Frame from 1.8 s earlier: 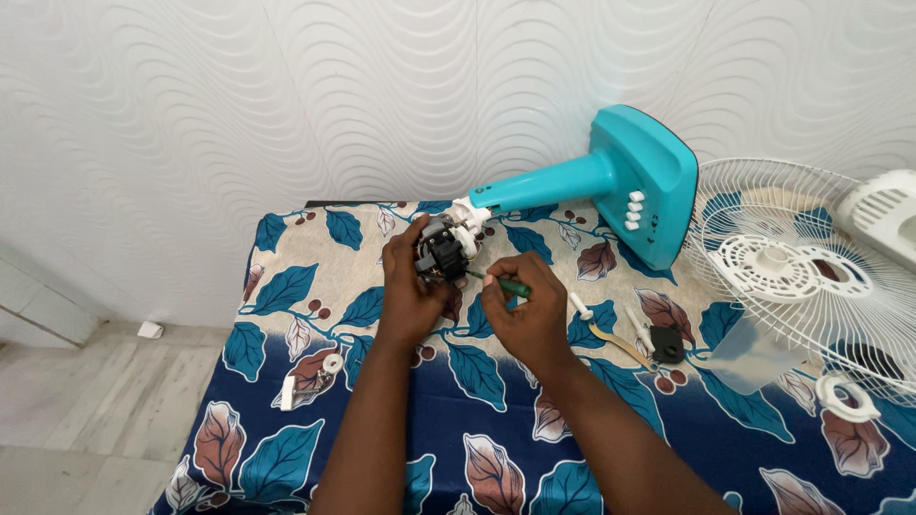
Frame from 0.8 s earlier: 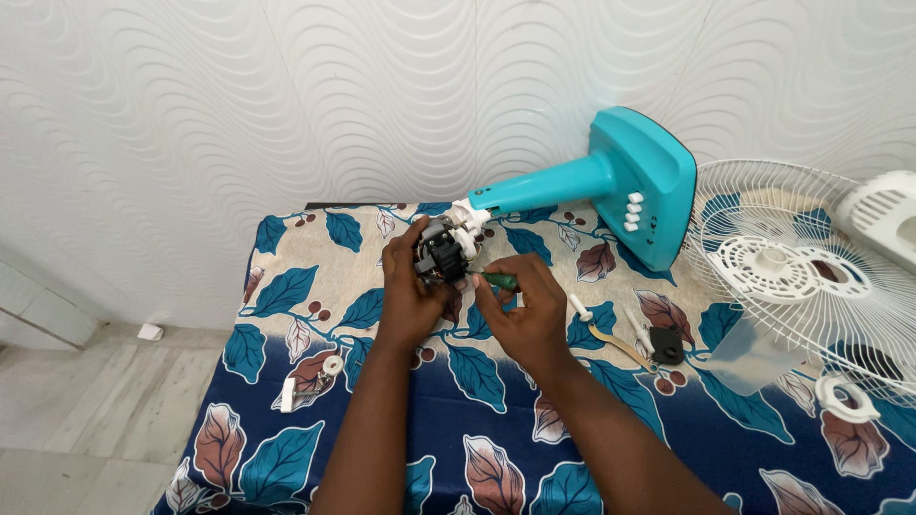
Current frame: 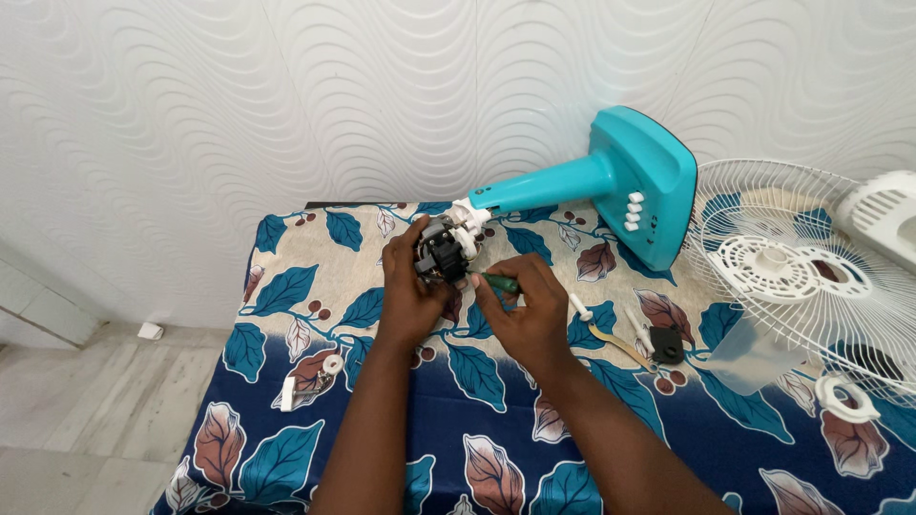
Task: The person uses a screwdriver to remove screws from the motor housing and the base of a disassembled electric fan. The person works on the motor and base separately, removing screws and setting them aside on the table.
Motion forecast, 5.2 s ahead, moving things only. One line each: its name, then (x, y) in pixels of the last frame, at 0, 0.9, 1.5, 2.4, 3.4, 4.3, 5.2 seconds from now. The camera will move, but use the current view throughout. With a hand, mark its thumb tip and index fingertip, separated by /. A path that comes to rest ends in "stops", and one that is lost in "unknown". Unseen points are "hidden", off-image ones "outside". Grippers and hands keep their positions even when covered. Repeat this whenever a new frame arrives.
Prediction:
right hand: (476, 281)/(491, 274) (483, 301)/(483, 287) (478, 296)/(483, 286) (485, 298)/(483, 295) (473, 284)/(476, 269) stops

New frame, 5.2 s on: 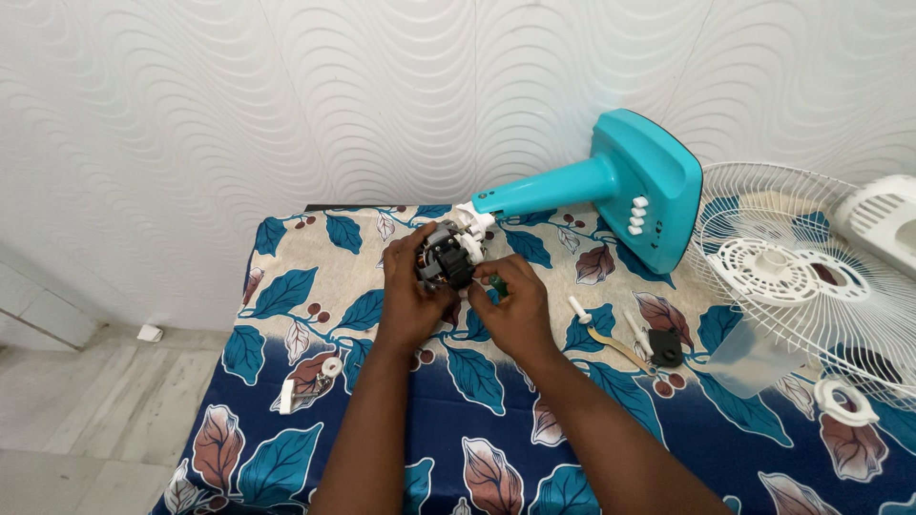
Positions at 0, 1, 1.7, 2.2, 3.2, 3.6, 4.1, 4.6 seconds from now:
green-handled screwdriver: (498, 285) (498, 285) (497, 283) (501, 285) (522, 279) (516, 280) (503, 291) (505, 286)
right hand: (473, 286)/(475, 271) (472, 286)/(476, 269) (473, 287)/(475, 272) (478, 286)/(480, 270) (507, 266)/(506, 272) (496, 269)/(501, 272) (491, 296)/(493, 282) (482, 278)/(493, 265)

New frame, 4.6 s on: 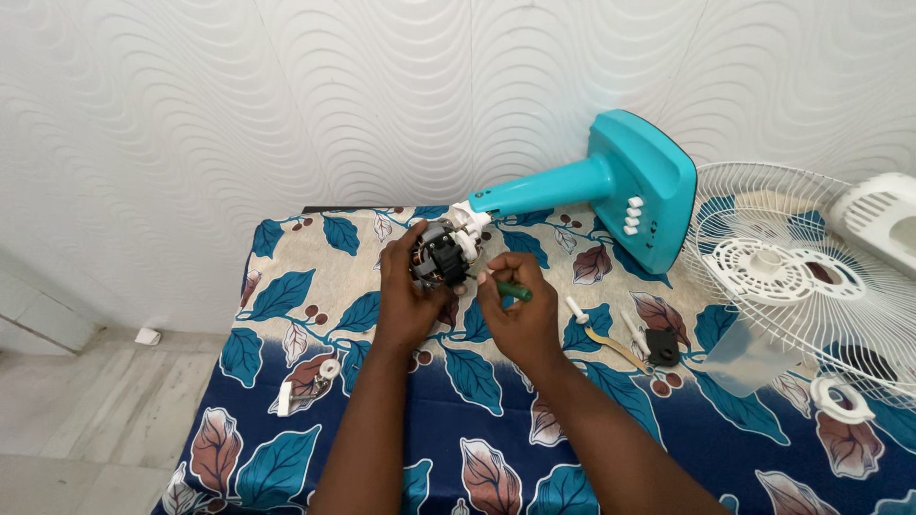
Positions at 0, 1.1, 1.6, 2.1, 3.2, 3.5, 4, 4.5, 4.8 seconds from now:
green-handled screwdriver: (502, 286) (501, 292) (499, 293) (511, 291) (492, 285) (493, 285) (519, 268) (527, 267) (527, 266)
left hand: (458, 291)/(424, 223) (450, 294)/(424, 224) (454, 291)/(427, 222) (454, 294)/(426, 225) (454, 292)/(427, 225) (457, 292)/(426, 226) (443, 299)/(433, 231) (448, 313)/(438, 234) (453, 322)/(429, 250)
right hand: (479, 278)/(490, 265) (481, 294)/(486, 287) (477, 293)/(489, 273) (495, 289)/(490, 287) (468, 286)/(473, 272) (472, 284)/(474, 272) (503, 263)/(504, 267) (506, 257)/(499, 273) (506, 257)/(500, 274)

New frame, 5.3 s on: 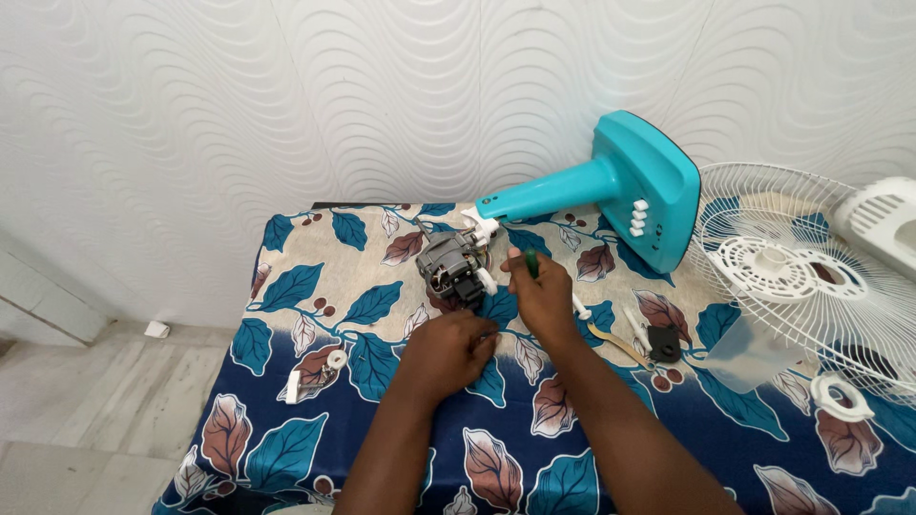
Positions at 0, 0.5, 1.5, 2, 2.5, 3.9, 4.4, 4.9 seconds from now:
turquoise fan stand with exposed motor: (578, 186) (578, 186) (578, 186) (578, 186) (579, 187) (556, 186) (549, 185) (544, 184)
green-handled screwdriver: (531, 263) (532, 264) (529, 264) (529, 265) (536, 264) (642, 258) (642, 252) (640, 249)
left hand: (495, 340)/(496, 332) (485, 344)/(475, 342) (342, 368)/(336, 361) (438, 329)/(414, 316) (497, 302)/(438, 228) (452, 291)/(419, 227) (441, 290)/(414, 232) (434, 291)/(409, 232)
right hand: (510, 254)/(504, 270) (510, 253)/(504, 272) (508, 255)/(503, 274) (509, 254)/(503, 276) (516, 251)/(509, 267) (605, 241)/(658, 241) (605, 241)/(660, 240) (607, 231)/(645, 225)

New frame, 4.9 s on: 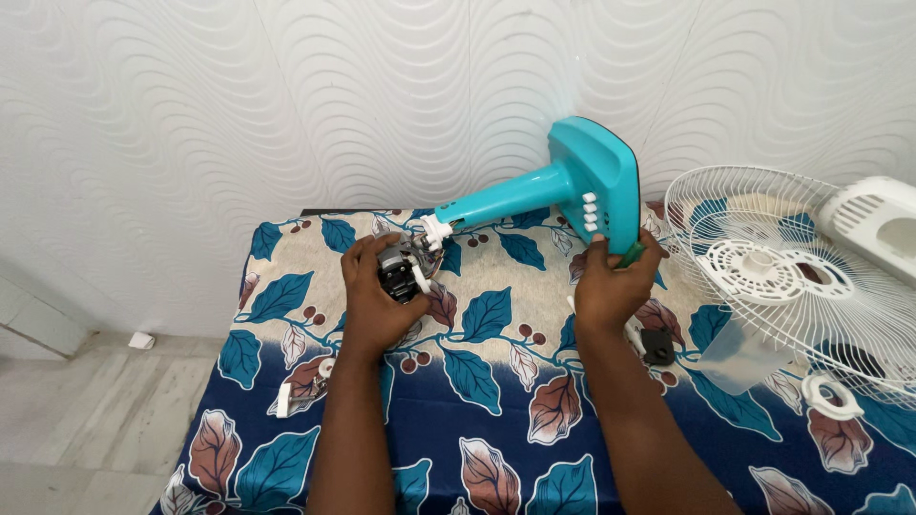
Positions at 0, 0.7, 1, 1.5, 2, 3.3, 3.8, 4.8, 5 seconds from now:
turquoise fan stand with exposed motor: (532, 190) (520, 192) (513, 194) (496, 197) (490, 198) (453, 221) (449, 226) stops
green-handled screwdriver: (630, 256) (613, 254) (598, 258) (571, 267) (563, 270) (504, 329) (488, 340) (542, 323) (547, 346)
left hand: (422, 300)/(395, 241) (397, 282)/(374, 237) (388, 274)/(360, 235) (378, 264)/(322, 232) (366, 258)/(324, 262) (337, 268)/(281, 275) (360, 256)/(335, 235) (475, 333)/(460, 298) (480, 334)/(461, 300)
right hand: (596, 238)/(634, 232) (576, 238)/(608, 228) (564, 236)/(600, 227) (538, 242)/(569, 233) (529, 248)/(559, 239) (465, 305)/(490, 296) (455, 333)/(481, 333) (519, 316)/(518, 326) (526, 348)/(527, 350)

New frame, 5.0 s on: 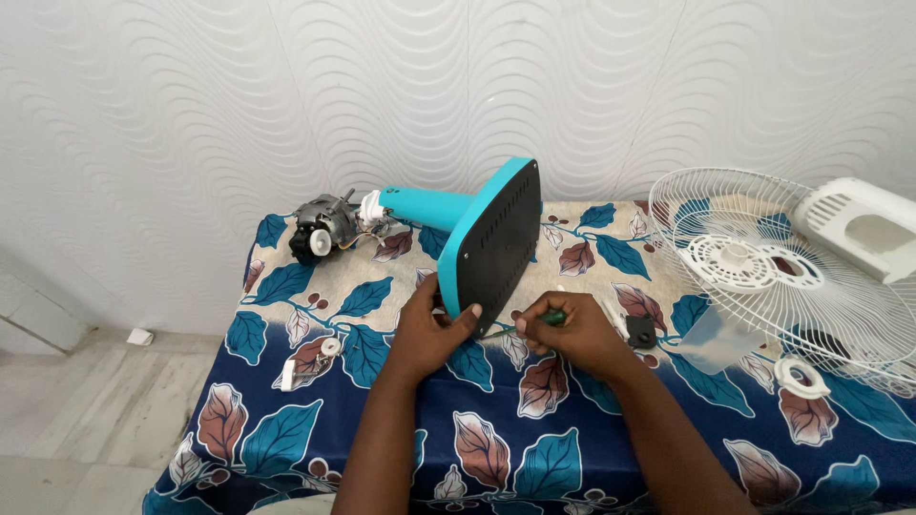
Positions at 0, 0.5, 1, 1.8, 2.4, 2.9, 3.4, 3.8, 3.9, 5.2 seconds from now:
green-handled screwdriver: (541, 322) (528, 334) (528, 334) (525, 338) (513, 338) (523, 341) (520, 339) (518, 337) (510, 336) (501, 336)
left hand: (478, 311)/(461, 281) (479, 315)/(458, 279) (483, 314)/(472, 294) (482, 316)/(476, 310) stops
right hand: (521, 324)/(522, 327) (525, 345)/(534, 338) (532, 346)/(527, 334) (529, 338)/(524, 340) (513, 335)/(514, 347) (510, 346)/(512, 332) (509, 341)/(512, 331) (509, 343)/(511, 330) (510, 341)/(511, 334) (496, 348)/(493, 322)

